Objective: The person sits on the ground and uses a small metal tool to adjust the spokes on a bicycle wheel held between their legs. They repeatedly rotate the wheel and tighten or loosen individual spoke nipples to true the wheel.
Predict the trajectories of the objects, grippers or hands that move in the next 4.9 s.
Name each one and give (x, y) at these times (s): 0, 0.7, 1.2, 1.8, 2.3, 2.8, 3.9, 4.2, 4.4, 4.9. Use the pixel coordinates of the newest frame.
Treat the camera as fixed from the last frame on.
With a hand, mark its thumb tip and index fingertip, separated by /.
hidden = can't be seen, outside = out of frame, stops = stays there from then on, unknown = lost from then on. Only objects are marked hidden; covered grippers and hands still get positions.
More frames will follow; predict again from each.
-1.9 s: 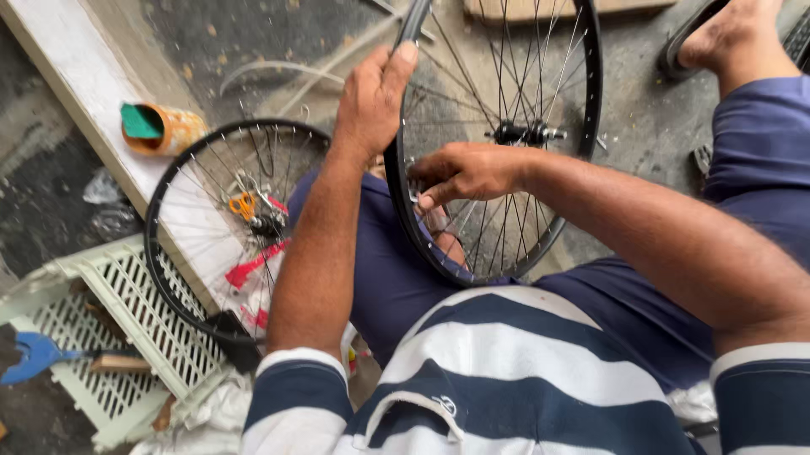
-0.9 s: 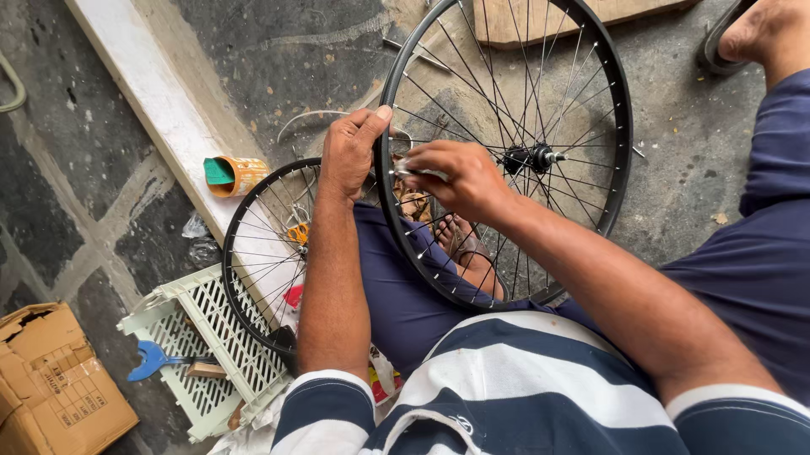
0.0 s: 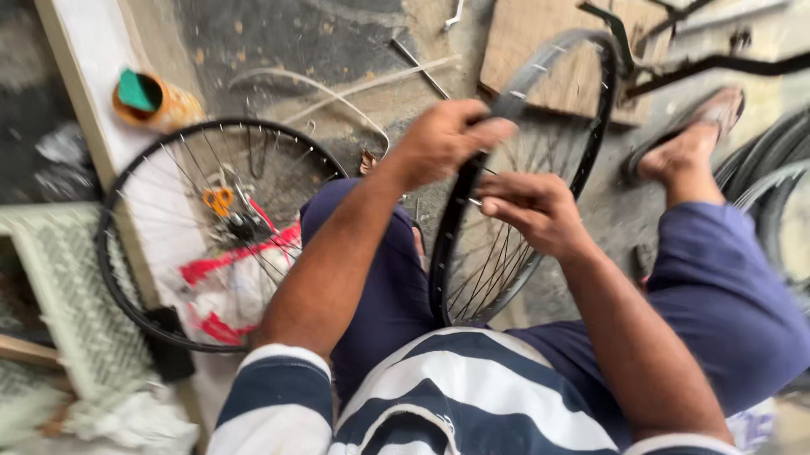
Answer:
black spoked bicycle wheel: (525, 177) (523, 162) (551, 144) (556, 171) (555, 168) (554, 174) (556, 171) (557, 170) (556, 172) (552, 175)
small metal spoke wrench: (478, 200) (492, 193) (477, 187) (462, 179) (464, 186) hidden (464, 183) (468, 189) stops
left hand: (503, 126)/(490, 141) (515, 114)/(501, 134) (501, 105)/(493, 117) (481, 113)/(473, 125) (479, 109)/(467, 123) (483, 113)/(467, 128) (483, 116)/(476, 133) stops
right hand: (482, 207)/(475, 186) (481, 213)/(468, 197) (478, 199)/(458, 176) (464, 193)/(454, 170) (461, 193)/(480, 183) (458, 184)/(473, 190) (461, 204)/(456, 173) (462, 214)/(468, 178) (463, 184)/(481, 191) (460, 214)/(471, 184)

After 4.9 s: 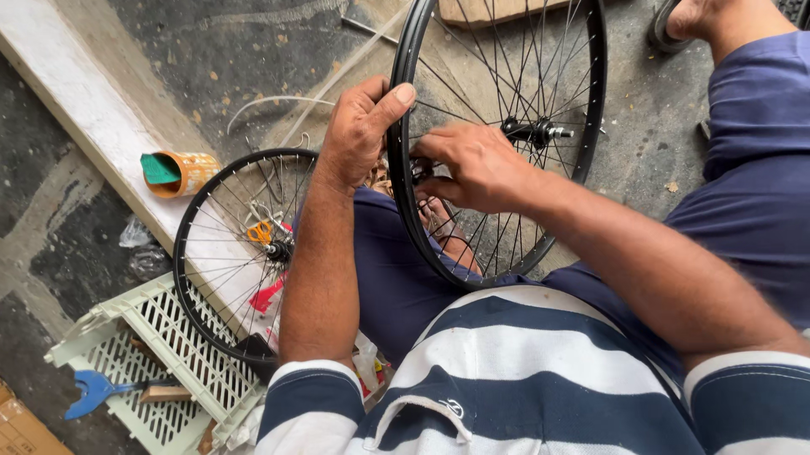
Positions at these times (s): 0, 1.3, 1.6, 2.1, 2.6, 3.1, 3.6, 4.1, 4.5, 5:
black spoked bicycle wheel: (501, 126) (501, 128) (504, 127) (503, 107) (505, 108) (518, 94) (496, 112) stops
small metal spoke wrench: (419, 169) (424, 172) (423, 170) (427, 164) (521, 134) (462, 95) (412, 146) (415, 147) (417, 149) (425, 151)
left hand: (406, 88)/(405, 109) (410, 90)/(408, 111) (410, 89)/(406, 109) (423, 190)/(397, 160) (431, 105)/(391, 54) (405, 89)/(409, 62) (389, 102)/(391, 104) (406, 105)/(400, 115) stops
right hand: (421, 196)/(425, 160) (423, 201)/(412, 154) (420, 198)/(427, 161) (425, 174)/(424, 154) (524, 147)/(526, 131) (464, 110)/(467, 89) (411, 150)/(410, 142) (420, 152)/(428, 147) (415, 147)/(406, 139) (427, 159)/(428, 145)

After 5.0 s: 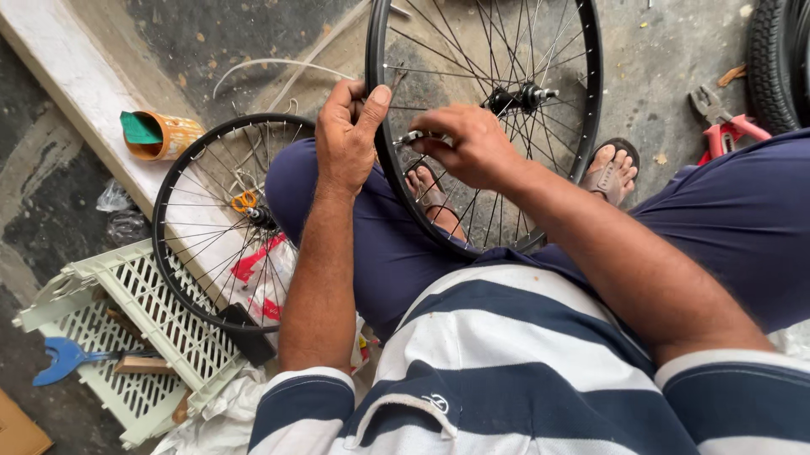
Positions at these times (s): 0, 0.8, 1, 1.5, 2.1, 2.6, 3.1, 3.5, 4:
black spoked bicycle wheel: (489, 97) (491, 98) (492, 98) (491, 98) (493, 99) (515, 83) (504, 91) (501, 94) (499, 97)
small metal spoke wrench: (411, 138) (404, 135) (408, 141) (404, 136) (405, 132) (439, 124) (440, 39) (403, 124) hidden
left hand: (386, 87)/(384, 92) (388, 91)/(386, 94) (390, 91)/(387, 97) (387, 92)/(385, 96) (390, 90)/(387, 93) (435, 163)/(395, 120) (388, 110)/(379, 70) (380, 100)/(376, 73) (386, 97)/(377, 75)
right hand: (413, 146)/(414, 131) (403, 154)/(395, 128) (407, 150)/(418, 133) (401, 154)/(395, 128) (402, 139)/(392, 123) (428, 127)/(436, 114) (443, 52)/(442, 41) (407, 132)/(405, 119) (394, 126)/(393, 114)

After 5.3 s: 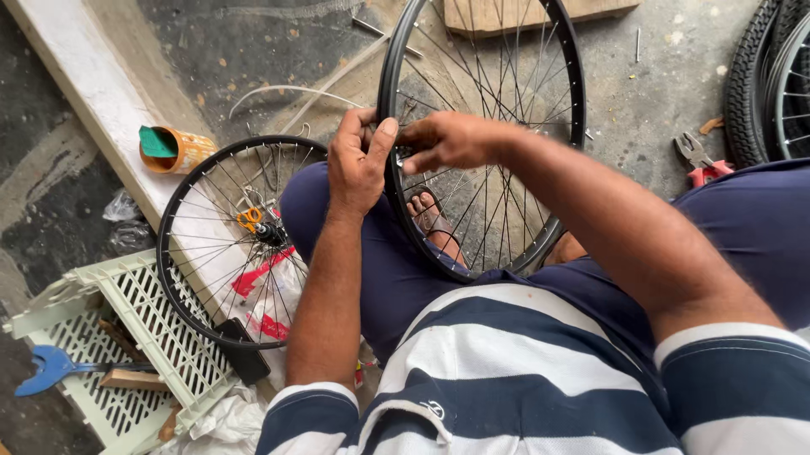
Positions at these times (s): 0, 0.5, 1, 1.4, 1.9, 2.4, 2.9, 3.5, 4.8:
small metal spoke wrench: (401, 157) (408, 150) (410, 156) (410, 155) (409, 153) (403, 148) (420, 152) (414, 148) hidden
left hand: (391, 122)/(384, 118) (390, 122)/(385, 116) (393, 120)/(387, 114) (392, 117)/(385, 113) (393, 119)/(385, 113) (391, 118)/(384, 112) (392, 119)/(387, 114) (402, 160)/(381, 128) (392, 113)/(378, 88)
right hand: (405, 172)/(397, 152) (409, 158)/(402, 141) (410, 179)/(405, 155) (399, 145)/(411, 148) (405, 174)/(410, 142) (398, 154)/(387, 136) (410, 165)/(419, 148) (411, 158)/(414, 139) (392, 164)/(398, 158)

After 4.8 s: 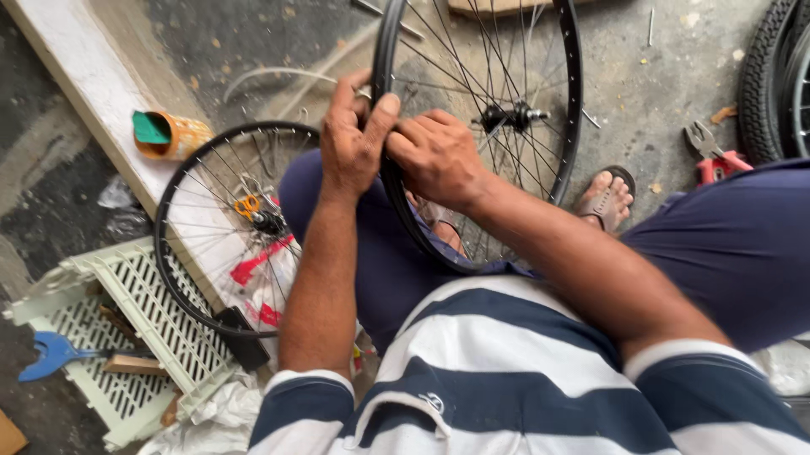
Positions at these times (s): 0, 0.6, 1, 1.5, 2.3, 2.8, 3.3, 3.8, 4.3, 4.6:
small metal spoke wrench: hidden (407, 159) (407, 158) (404, 165) (403, 156) (405, 158) (410, 141) (401, 163) (400, 170) (403, 164)
left hand: (392, 99)/(377, 73) (392, 100)/(380, 84) (393, 98)/(380, 81) (393, 98)/(379, 82) (392, 94)/(376, 80) (393, 96)/(380, 81) (412, 148)/(366, 105) (387, 81)/(365, 41) stops
right hand: (392, 153)/(398, 147) (402, 173)/(406, 148) (412, 173)/(399, 154) (404, 160)/(404, 149) (409, 172)/(420, 153) (410, 175)/(405, 153) (408, 148)/(408, 143) (409, 178)/(405, 160) (402, 200)/(384, 154) (402, 182)/(405, 155)

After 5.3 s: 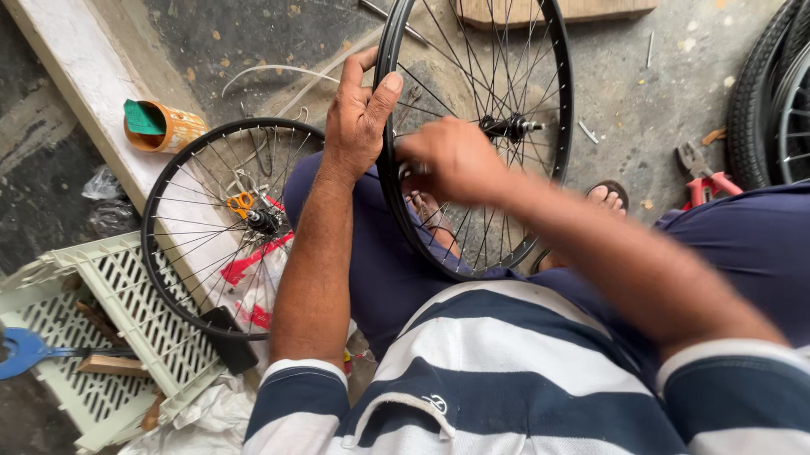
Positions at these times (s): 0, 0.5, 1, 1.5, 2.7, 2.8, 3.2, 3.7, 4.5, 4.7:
small metal spoke wrench: (405, 172) (406, 179) (413, 173) (419, 146) (410, 172) (406, 170) (404, 172) (402, 175) (406, 174) hidden
left hand: (397, 77)/(386, 54) (396, 86)/(382, 60) (402, 88)/(389, 63) (407, 132)/(376, 97) (391, 63)/(388, 41) (392, 63)/(383, 43) (387, 65)/(379, 45) (389, 61)/(380, 42) (388, 63)/(384, 47) (387, 62)/(382, 48)
right hand: (409, 188)/(411, 165) (404, 180)/(401, 160) (418, 196)/(417, 164) (416, 154)/(415, 150) (416, 181)/(402, 166) (410, 175)/(394, 159) (397, 176)/(400, 171) (409, 198)/(404, 171) (412, 199)/(408, 168) (397, 175)/(403, 170)

